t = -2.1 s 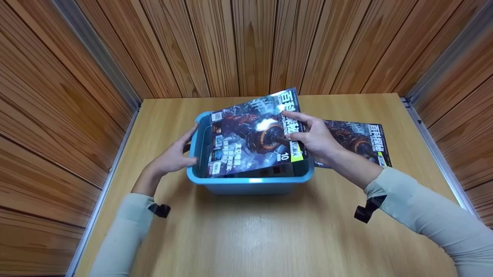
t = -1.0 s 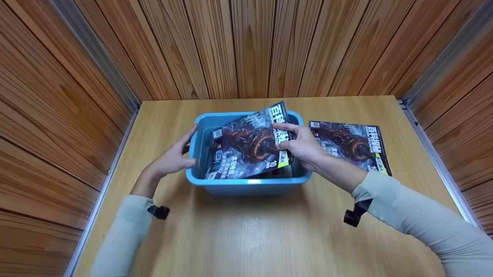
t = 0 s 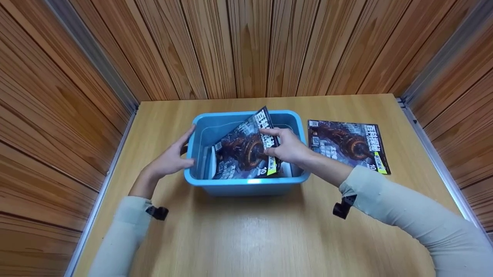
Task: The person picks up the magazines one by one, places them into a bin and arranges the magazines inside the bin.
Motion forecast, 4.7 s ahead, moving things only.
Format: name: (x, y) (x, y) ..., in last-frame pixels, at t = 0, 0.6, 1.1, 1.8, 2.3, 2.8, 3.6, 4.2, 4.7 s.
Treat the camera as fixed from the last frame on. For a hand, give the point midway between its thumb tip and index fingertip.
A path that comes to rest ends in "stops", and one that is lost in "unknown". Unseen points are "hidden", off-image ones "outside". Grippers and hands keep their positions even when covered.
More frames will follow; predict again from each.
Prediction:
dark sci-fi cover magazine: (244, 151) (247, 151) (248, 156) (250, 160) stops
right hand: (265, 141) (270, 144) (277, 138) (278, 130) (293, 124) (313, 122) (342, 131) (362, 128) (361, 130)

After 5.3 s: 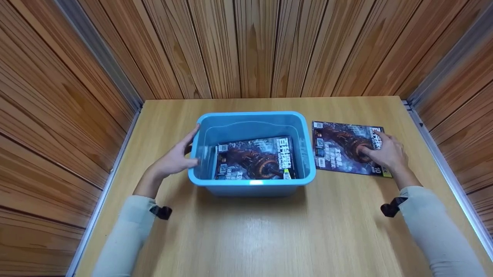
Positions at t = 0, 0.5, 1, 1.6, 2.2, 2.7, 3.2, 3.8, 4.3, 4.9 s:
dark sci-fi cover magazine: (351, 148) (351, 148) (351, 148) (351, 148) (352, 149) (351, 150) (351, 147) (350, 144) (352, 137) (353, 135)
right hand: (372, 139) (372, 146) (370, 149) (369, 150) (371, 147) (375, 149) unknown

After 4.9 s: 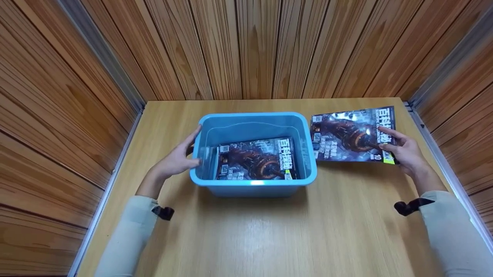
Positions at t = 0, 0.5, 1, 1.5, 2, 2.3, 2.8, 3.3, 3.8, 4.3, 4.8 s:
dark sci-fi cover magazine: (354, 136) (359, 125) (367, 111) (367, 111) (367, 111) (366, 111) (365, 111) (365, 111) (364, 113) (362, 114) (355, 120)
left hand: (205, 142) (206, 142) (207, 143) (218, 165) (234, 167) (240, 158) (257, 142) unknown
right hand: (382, 135) (389, 125) (401, 112) (402, 110) (402, 111) (401, 111) (402, 110) (401, 111) (401, 111) (400, 113) (388, 119)

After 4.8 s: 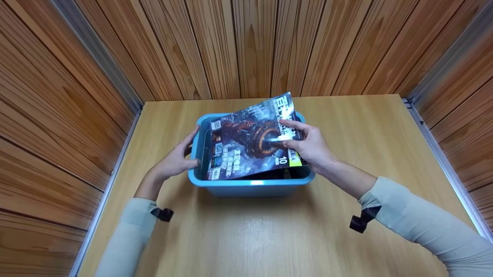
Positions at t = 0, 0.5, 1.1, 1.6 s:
dark sci-fi cover magazine: (253, 140) (249, 147) (249, 152) (251, 155)
right hand: (285, 132) (277, 141) (272, 150) (274, 157)

